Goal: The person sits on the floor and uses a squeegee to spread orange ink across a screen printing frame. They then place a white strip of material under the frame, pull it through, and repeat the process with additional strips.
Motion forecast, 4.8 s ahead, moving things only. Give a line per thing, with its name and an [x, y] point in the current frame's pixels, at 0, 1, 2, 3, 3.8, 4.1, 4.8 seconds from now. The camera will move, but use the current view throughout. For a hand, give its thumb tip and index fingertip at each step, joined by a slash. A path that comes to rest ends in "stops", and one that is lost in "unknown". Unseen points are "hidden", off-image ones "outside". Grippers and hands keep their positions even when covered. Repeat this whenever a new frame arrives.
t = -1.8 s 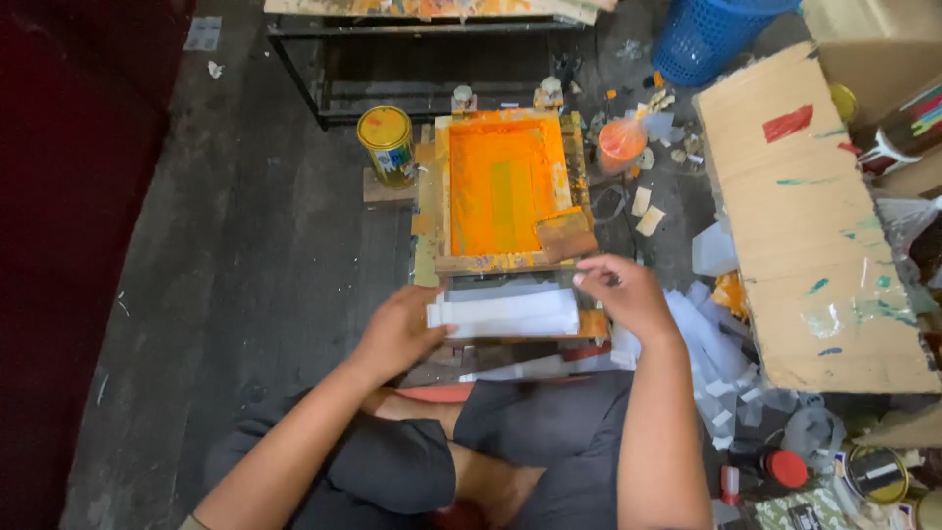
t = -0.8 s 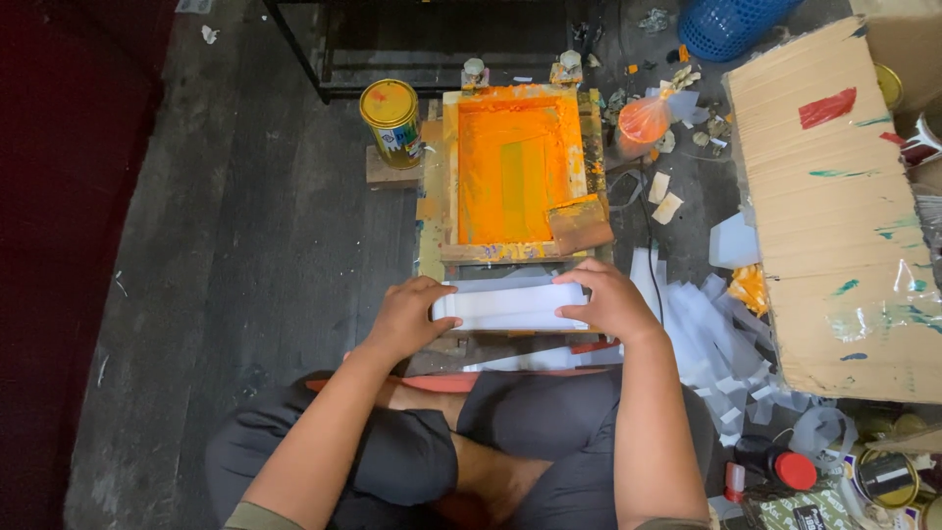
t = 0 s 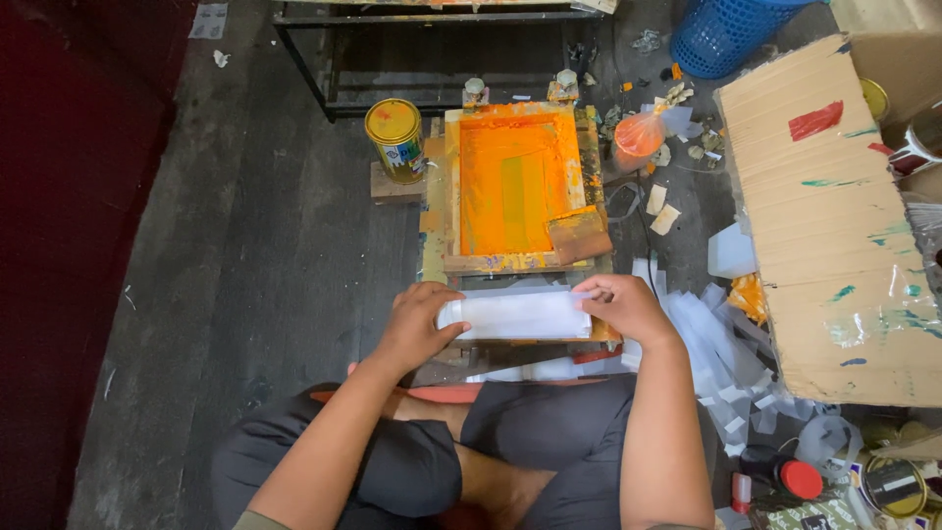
translucent white strip: [518, 305] [516, 255] [534, 294] [495, 267] [475, 259] [459, 269] [437, 293]
left hand: [465, 327]/[462, 298] [438, 284]/[434, 261] [475, 299]/[471, 287] [429, 269]/[424, 260] [408, 264]/[409, 255] [406, 264]/[427, 254] [484, 307]/[482, 292]
right hand: [582, 309]/[576, 294] [591, 279]/[550, 260] [484, 296]/[475, 282] [537, 262]/[532, 249] [550, 254]/[544, 246] [533, 265]/[527, 256] [484, 301]/[478, 292]

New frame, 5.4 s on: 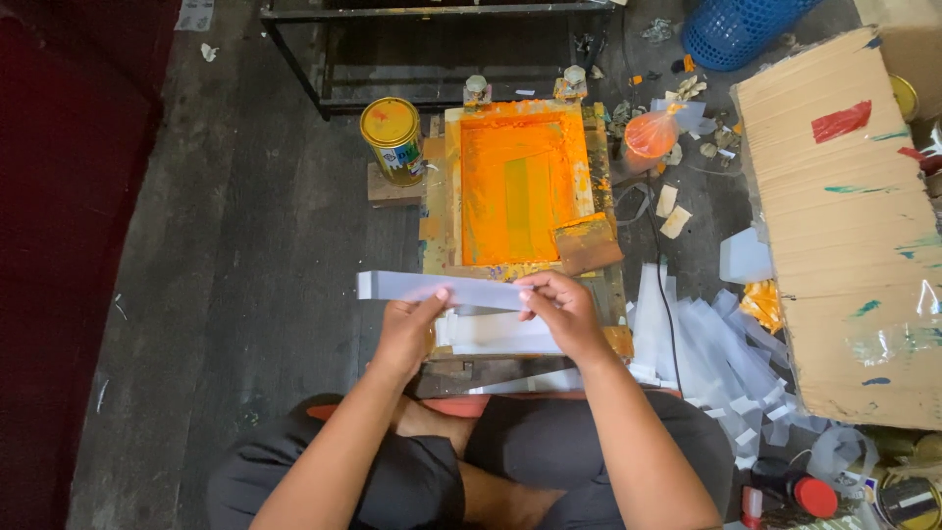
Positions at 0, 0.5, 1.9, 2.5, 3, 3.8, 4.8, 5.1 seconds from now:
translucent white strip: [445, 290] [477, 273] [496, 274] [497, 275] [505, 277] [541, 319] [501, 293] [473, 281]
left hand: [446, 294]/[448, 286] [405, 274]/[407, 269] [407, 286]/[414, 283] [424, 289]/[415, 280] [430, 288]/[418, 282] [477, 324]/[467, 313] [425, 289]/[415, 282] [397, 278]/[388, 275]
right hand: [523, 295]/[516, 283] [553, 280]/[549, 269] [579, 280]/[567, 268] [563, 276]/[578, 256] [567, 284]/[539, 254] [483, 325]/[471, 306] [523, 295]/[516, 276] [541, 282]/[533, 265]

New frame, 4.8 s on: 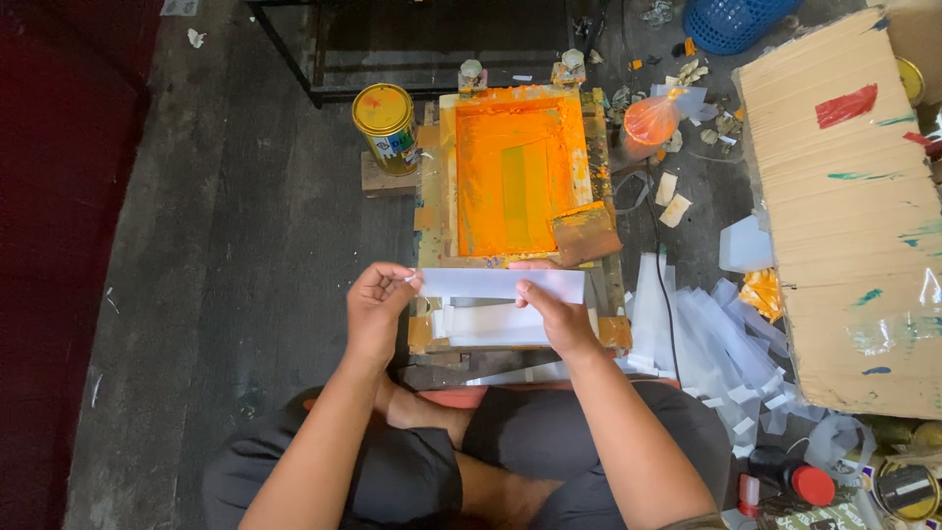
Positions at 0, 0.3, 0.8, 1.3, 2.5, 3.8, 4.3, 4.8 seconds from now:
translucent white strip: [497, 284] [470, 272] [466, 267] [454, 276] [414, 300] [472, 273] [488, 269] [488, 255]
left hand: [420, 280]/[410, 274] [392, 270]/[383, 266] [389, 269]/[370, 253] [407, 280]/[426, 252] [459, 301]/[454, 292] [415, 268]/[420, 263] [408, 269]/[404, 257] [417, 273]/[414, 265]
right hand: [521, 286]/[513, 266] [538, 273]/[531, 256] [551, 263]/[538, 249] [542, 267]/[531, 256] [496, 300]/[485, 285] [554, 272]/[544, 256] [566, 264]/[555, 251] [549, 268]/[550, 252]

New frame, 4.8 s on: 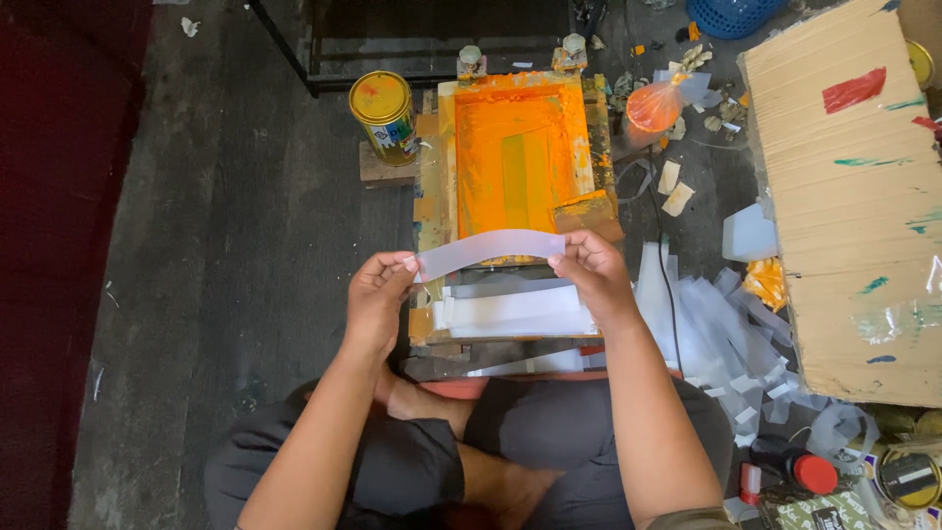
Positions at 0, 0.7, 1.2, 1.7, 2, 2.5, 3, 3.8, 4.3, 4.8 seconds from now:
stack of white strips: [512, 312] [512, 312] [512, 312] [512, 312] [512, 312] [512, 312] [512, 312] [494, 265] [500, 269] [502, 269]
translucent white strip: [489, 246] [542, 269] [538, 311] [488, 302] [475, 304] [494, 302] [502, 230] [521, 225] stops
orange-inked screen printing frame: [517, 166] [517, 166] [517, 166] [517, 166] [519, 170] [515, 139] [508, 116] [505, 117] stops
wooden squeegee: [586, 216] [586, 216] [586, 216] [585, 218] [586, 219] [607, 164] [593, 122] [588, 127] [588, 131] [588, 137]
left hand: [416, 264]/[414, 256] [474, 316]/[469, 291] [536, 392]/[536, 369] [490, 357]/[492, 335] [465, 363]/[470, 337] [475, 362]/[495, 308] [496, 274]/[489, 243] [495, 266]/[499, 244] [501, 268]/[513, 246] [507, 272]/[519, 244]
right hand: [551, 258]/[552, 242] [602, 232]/[613, 224] [551, 242]/[557, 236] [554, 269]/[565, 210] [555, 267]/[563, 220] [553, 208]/[562, 191] [544, 180]/[547, 172] [543, 190]/[550, 176] [542, 193]/[543, 185] [548, 182]/[547, 177]

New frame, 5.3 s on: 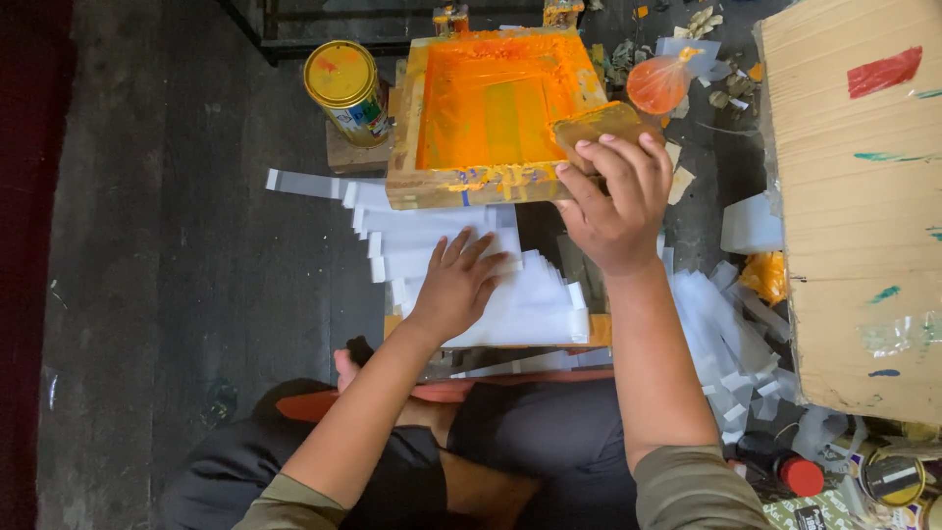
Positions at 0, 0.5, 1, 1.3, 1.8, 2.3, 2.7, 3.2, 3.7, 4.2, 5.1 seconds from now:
stack of white strips: [486, 283] [487, 284] [467, 276] [467, 276] [467, 276] [467, 276] [467, 276] [467, 275] [475, 280] [491, 290] [499, 309]
wooden squeegee: [603, 132] [608, 128] [607, 128] [608, 127] [613, 114] [611, 117] [604, 121] [606, 124] stops
left hand: [496, 280]/[505, 255] [499, 281]/[503, 253] [343, 199]/[347, 203] [261, 164]/[310, 175] [262, 138]/[319, 162] [271, 134]/[323, 137] [274, 138]/[322, 138] [360, 159]/[367, 162] [387, 225]/[392, 209] [454, 275]/[431, 209] [487, 347]/[487, 284]
right hand: [559, 169]/[559, 168] [558, 168]/[561, 167] [558, 169]/[566, 167] [561, 169]/[565, 165] [567, 185]/[578, 156] [562, 186]/[580, 159] [556, 177]/[567, 162] [556, 180]/[570, 164] [558, 174]/[569, 170] [581, 174]/[573, 168] [579, 177]/[574, 169]

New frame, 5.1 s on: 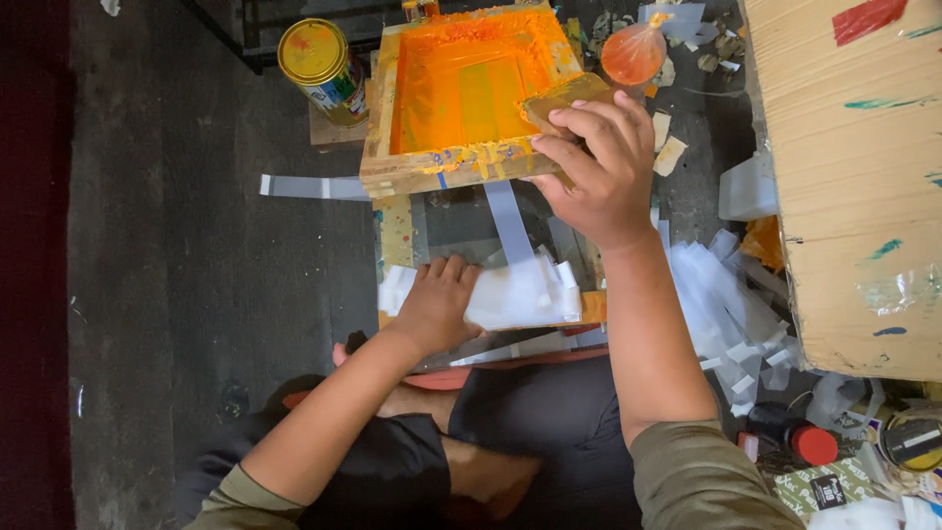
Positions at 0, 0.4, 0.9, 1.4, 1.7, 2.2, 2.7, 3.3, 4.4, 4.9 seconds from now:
stack of white strips: [490, 294] [494, 298] [495, 305] [514, 307] stops
translucent white strip: [508, 222] [508, 222] [508, 222] [508, 224] [509, 224] [508, 234] [526, 257] [488, 217] [488, 206] [487, 206]
left hand: [482, 334]/[478, 271] [479, 331]/[482, 275] [480, 331]/[487, 284] [512, 293]/[522, 268] [488, 278]/[527, 261] [508, 275]/[523, 256] [529, 295]/[536, 264] [491, 237]/[487, 217] [519, 284]/[492, 249] [519, 281]/[493, 242]
right hand: [548, 153]/[538, 145] [552, 153]/[537, 142] [552, 153]/[539, 144] [552, 153]/[540, 146] [553, 154]/[540, 145] [553, 154]/[540, 145] [549, 154]/[540, 146] [525, 162]/[538, 150] [524, 173]/[537, 153] [526, 170]/[538, 154]

